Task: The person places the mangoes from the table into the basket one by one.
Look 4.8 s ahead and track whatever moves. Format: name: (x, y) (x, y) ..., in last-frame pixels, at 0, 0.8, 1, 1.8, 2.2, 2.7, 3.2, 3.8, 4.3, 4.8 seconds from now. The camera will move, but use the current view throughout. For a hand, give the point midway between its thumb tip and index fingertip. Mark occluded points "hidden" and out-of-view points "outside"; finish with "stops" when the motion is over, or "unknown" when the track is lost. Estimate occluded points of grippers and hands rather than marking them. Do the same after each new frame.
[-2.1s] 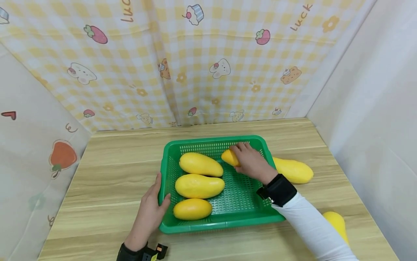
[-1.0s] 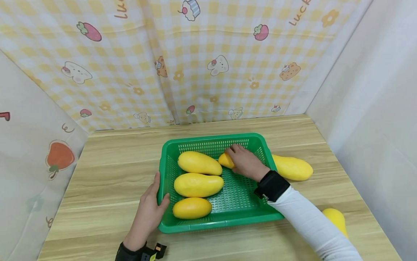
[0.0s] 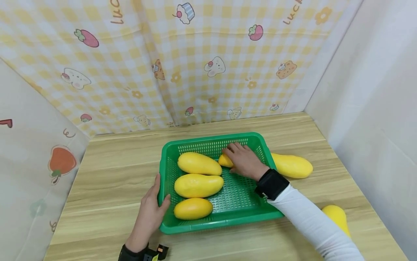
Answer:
large yellow mango: (289, 165) (289, 165) (289, 165) (289, 165) (290, 165) (288, 164) (287, 161) (283, 144) (262, 149) (246, 162)
right hand: (224, 163) (241, 143) (251, 141) (283, 149) (285, 161) (281, 165) (284, 160) (282, 145) (263, 152) (244, 164)

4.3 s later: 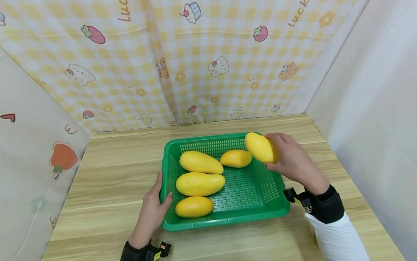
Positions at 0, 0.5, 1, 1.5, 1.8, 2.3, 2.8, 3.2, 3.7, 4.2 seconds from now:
large yellow mango: (265, 149) (248, 161) (242, 169) (245, 168) (244, 170) (242, 174) (240, 177) stops
right hand: (265, 152) (247, 163) (240, 170) (240, 165) (239, 168) (235, 172) (231, 181) (230, 184) (240, 174) (259, 170)

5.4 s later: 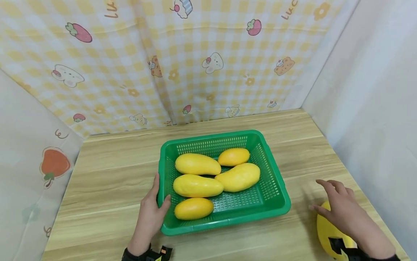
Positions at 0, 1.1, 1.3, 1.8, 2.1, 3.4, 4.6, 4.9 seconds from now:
large yellow mango: (334, 231) (335, 229) (334, 228) (335, 228) (333, 225) (279, 180) (250, 201) (247, 204)
right hand: (314, 196) (320, 217) (319, 218) (322, 217) (322, 214) (270, 180) (244, 199) (240, 204)

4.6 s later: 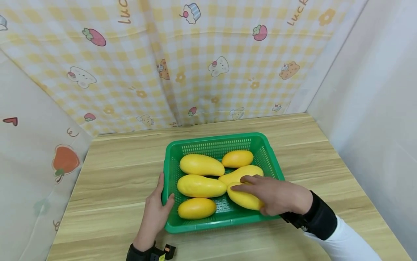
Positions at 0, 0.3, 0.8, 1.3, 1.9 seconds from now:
right hand: (247, 199) (243, 205) (243, 208) (239, 207) (251, 201)

